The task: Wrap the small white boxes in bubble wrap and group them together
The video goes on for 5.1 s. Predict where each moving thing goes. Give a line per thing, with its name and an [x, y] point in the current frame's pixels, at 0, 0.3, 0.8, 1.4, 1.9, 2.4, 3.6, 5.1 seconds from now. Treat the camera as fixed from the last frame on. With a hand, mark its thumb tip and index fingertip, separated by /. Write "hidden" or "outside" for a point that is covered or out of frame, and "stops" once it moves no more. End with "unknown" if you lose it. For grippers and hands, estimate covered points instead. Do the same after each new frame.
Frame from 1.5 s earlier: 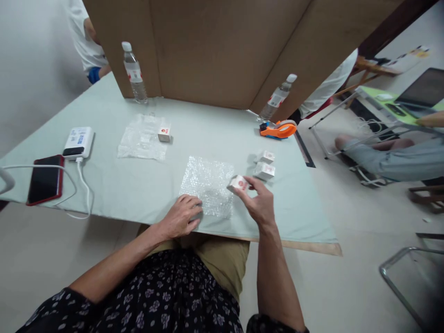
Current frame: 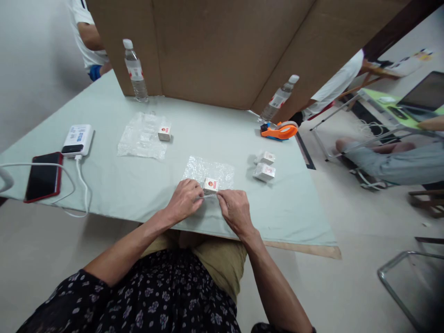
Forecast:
small white box with red logo: [211, 186] [214, 186] [209, 194] [208, 199] [204, 198] [196, 198] [206, 201] [213, 201]
clear bubble wrap sheet: [209, 179] [211, 175] [211, 181] [211, 186] [210, 187] [208, 187] [217, 188] [210, 189]
left hand: [200, 199]/[202, 198] [209, 185]/[208, 187] [207, 193]/[204, 197] [205, 196]/[204, 198] [199, 195]/[203, 189] [188, 191]/[182, 181] [200, 199]/[204, 203] [208, 202]/[210, 204]
right hand: [219, 196]/[215, 197] [219, 183]/[218, 186] [213, 193]/[214, 199] [214, 195]/[215, 200] [208, 203]/[205, 198] [208, 202]/[201, 198] [211, 207]/[205, 206] [213, 201]/[214, 190]

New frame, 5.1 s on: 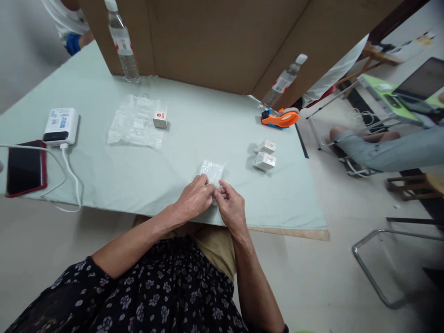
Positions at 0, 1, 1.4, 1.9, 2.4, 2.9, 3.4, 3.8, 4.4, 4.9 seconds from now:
small white box with red logo: [214, 191] [210, 192] [209, 193] [211, 193] [210, 192] [211, 191] [211, 189] [211, 193] [211, 179] [211, 177]
clear bubble wrap sheet: [212, 179] [210, 178] [211, 181] [211, 182] [210, 188] [210, 187] [211, 188] [211, 192] [210, 178] [211, 176]
left hand: [210, 193]/[211, 194] [213, 190]/[208, 191] [209, 192]/[211, 188] [211, 192]/[216, 185] [209, 191]/[208, 174] [210, 192]/[212, 182] [207, 191]/[209, 176] [202, 190]/[205, 187] [207, 179]/[210, 165] [207, 183]/[209, 161]
right hand: [215, 191]/[216, 180] [212, 198]/[207, 188] [221, 178]/[224, 174] [211, 172]/[214, 174] [215, 181]/[214, 182] [215, 173]/[215, 177] [218, 189]/[211, 187] [211, 201]/[208, 188] [212, 180]/[211, 171] [208, 182]/[209, 174]

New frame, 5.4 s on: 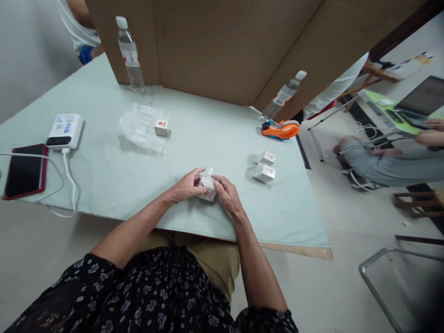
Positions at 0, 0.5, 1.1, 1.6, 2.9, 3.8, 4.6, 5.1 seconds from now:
small white box with red logo: [207, 189] [208, 189] [207, 191] [219, 193] [266, 193] stops
clear bubble wrap sheet: [207, 186] [208, 187] [207, 189] [219, 193] [264, 192] stops
small white box with red logo: [162, 128] [162, 128] [162, 128] [162, 128] [162, 128] [163, 126] [176, 191] [176, 194]
clear bubble wrap sheet: [142, 129] [142, 129] [142, 129] [142, 129] [142, 129] [139, 128] [169, 191] [168, 198]
left hand: [207, 190]/[206, 169] [206, 189]/[206, 170] [205, 187]/[209, 177] [217, 191]/[217, 181] [259, 198]/[253, 180] [141, 149]/[148, 149] [168, 220]/[173, 218] [165, 218]/[169, 219]
right hand: [214, 181]/[209, 178] [212, 171]/[212, 174] [213, 182]/[207, 182] [219, 205]/[233, 183] [262, 194]/[275, 190] [166, 132]/[166, 120] [180, 197]/[182, 184] [179, 197]/[181, 185]

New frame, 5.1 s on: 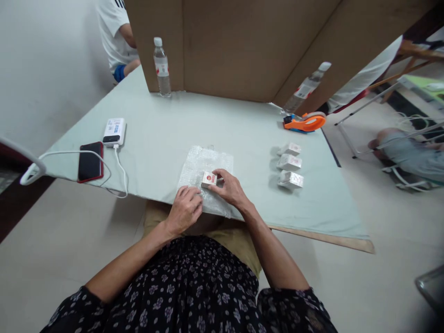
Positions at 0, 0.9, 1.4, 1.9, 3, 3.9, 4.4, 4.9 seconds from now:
clear bubble wrap sheet: [207, 180] [210, 165] [213, 165] [211, 164] [215, 161] [218, 170] [220, 170] [215, 166]
left hand: [200, 202]/[203, 203] [209, 175]/[209, 178] [208, 175]/[209, 177] [208, 173]/[207, 175] [200, 172]/[196, 173] [211, 183]/[211, 178] [211, 183]/[212, 180] [212, 185]/[213, 182]
right hand: [209, 186]/[210, 175] [216, 179]/[217, 178] [217, 175]/[219, 179] [212, 187]/[207, 181] [206, 185]/[206, 180] [230, 185]/[241, 177] [226, 186]/[232, 180] [218, 180]/[220, 185]

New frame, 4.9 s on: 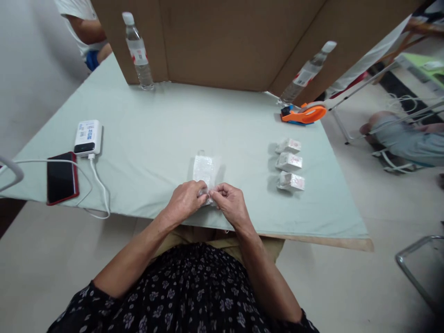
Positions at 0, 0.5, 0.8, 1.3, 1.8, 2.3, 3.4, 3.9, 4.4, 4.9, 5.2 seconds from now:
small white box with red logo: [206, 196] [202, 194] [204, 194] [208, 196] [208, 197] [205, 193] [205, 180] [209, 186] stops
clear bubble wrap sheet: [206, 178] [205, 177] [204, 175] [206, 178] [207, 180] [207, 187] [204, 176] [209, 182] [209, 183] [211, 185] [210, 187]
left hand: [205, 195]/[206, 191] [205, 196]/[205, 184] [205, 194]/[206, 189] [203, 196]/[209, 176] [203, 196]/[210, 185] [202, 192]/[199, 178] [203, 175]/[205, 159] [209, 184]/[206, 164] [208, 183]/[207, 166] [210, 178]/[210, 169] [209, 177]/[212, 174]
right hand: [210, 191]/[213, 196] [212, 196]/[202, 201] [210, 195]/[201, 200] [214, 182]/[209, 183] [208, 169]/[211, 167] [207, 183]/[207, 188] [206, 180]/[211, 177] [212, 189]/[213, 184] [214, 174]/[213, 175] [214, 176]/[212, 178] [213, 186]/[209, 182]

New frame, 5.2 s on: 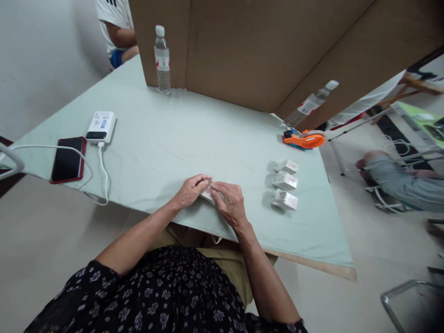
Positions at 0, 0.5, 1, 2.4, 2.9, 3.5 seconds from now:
small white box with red logo: [209, 192] [209, 189] [217, 194] [231, 190] stops
clear bubble wrap sheet: [209, 191] [210, 189] [217, 194] [230, 190] stops
left hand: [209, 181]/[212, 179] [209, 179]/[211, 181] [217, 185]/[218, 189] [197, 191]/[203, 189] stops
right hand: [211, 190]/[209, 187] [215, 204]/[225, 182] [217, 202]/[219, 188] [233, 222]/[233, 213] [238, 220]/[234, 212] [236, 228]/[233, 217]

